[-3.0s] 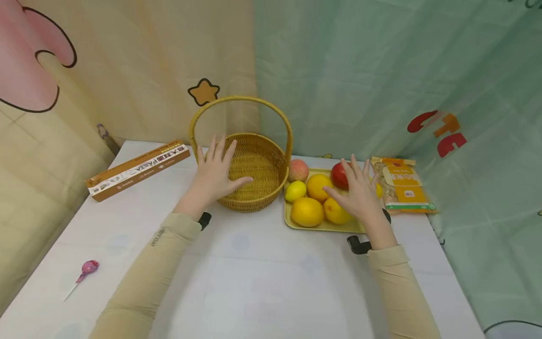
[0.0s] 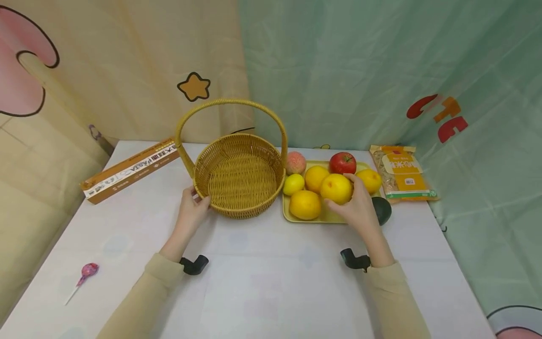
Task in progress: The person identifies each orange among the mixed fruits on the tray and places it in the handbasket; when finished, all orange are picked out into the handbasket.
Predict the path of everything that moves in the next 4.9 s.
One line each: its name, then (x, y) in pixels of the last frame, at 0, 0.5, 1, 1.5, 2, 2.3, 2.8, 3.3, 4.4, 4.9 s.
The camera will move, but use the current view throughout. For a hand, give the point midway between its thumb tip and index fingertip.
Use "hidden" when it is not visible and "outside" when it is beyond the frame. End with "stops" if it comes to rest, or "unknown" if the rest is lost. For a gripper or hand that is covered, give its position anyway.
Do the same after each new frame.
yellow orange: (336, 189) (263, 177) (223, 177) (222, 180) (222, 179) (211, 170) stops
right hand: (335, 188) (260, 176) (219, 178) (216, 182) (220, 182) (235, 181) (293, 187) (309, 197) (300, 205) (299, 203)

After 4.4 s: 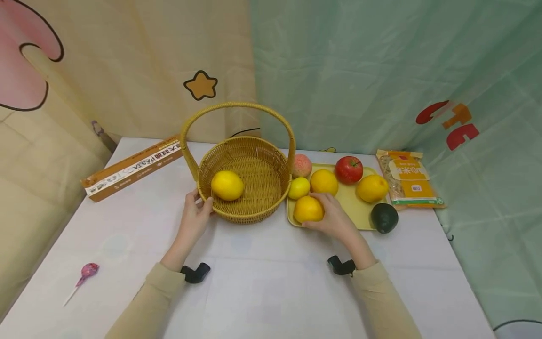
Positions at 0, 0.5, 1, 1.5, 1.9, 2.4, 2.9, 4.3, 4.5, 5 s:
yellow orange: (308, 210) (307, 209) (283, 188) (254, 192) (238, 195) (230, 196) stops
right hand: (305, 209) (305, 207) (279, 187) (250, 190) (234, 194) (226, 195) (228, 194) (328, 175) stops

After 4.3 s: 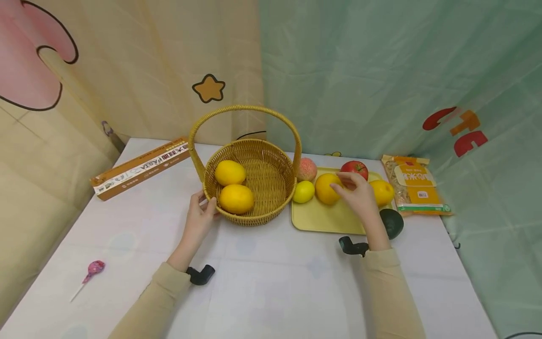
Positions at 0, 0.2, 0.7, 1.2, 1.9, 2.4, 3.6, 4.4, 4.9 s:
yellow orange: (328, 188) (328, 188) (328, 189) (330, 189) (296, 180) (266, 173) stops
right hand: (333, 179) (334, 181) (331, 183) (333, 185) (298, 177) (263, 171) (268, 173) (373, 176) (392, 180)

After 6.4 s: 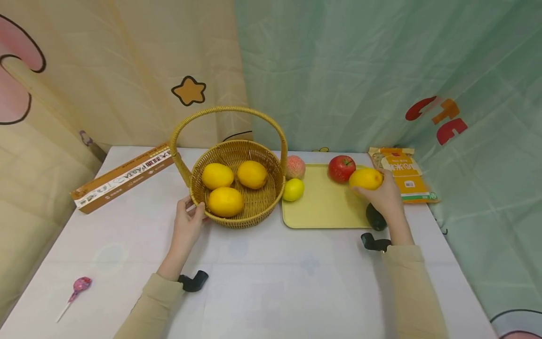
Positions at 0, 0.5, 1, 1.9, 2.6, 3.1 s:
yellow orange: (366, 180) (332, 180) (283, 186) (258, 193) stops
right hand: (367, 176) (331, 176) (280, 184) (254, 190) stops

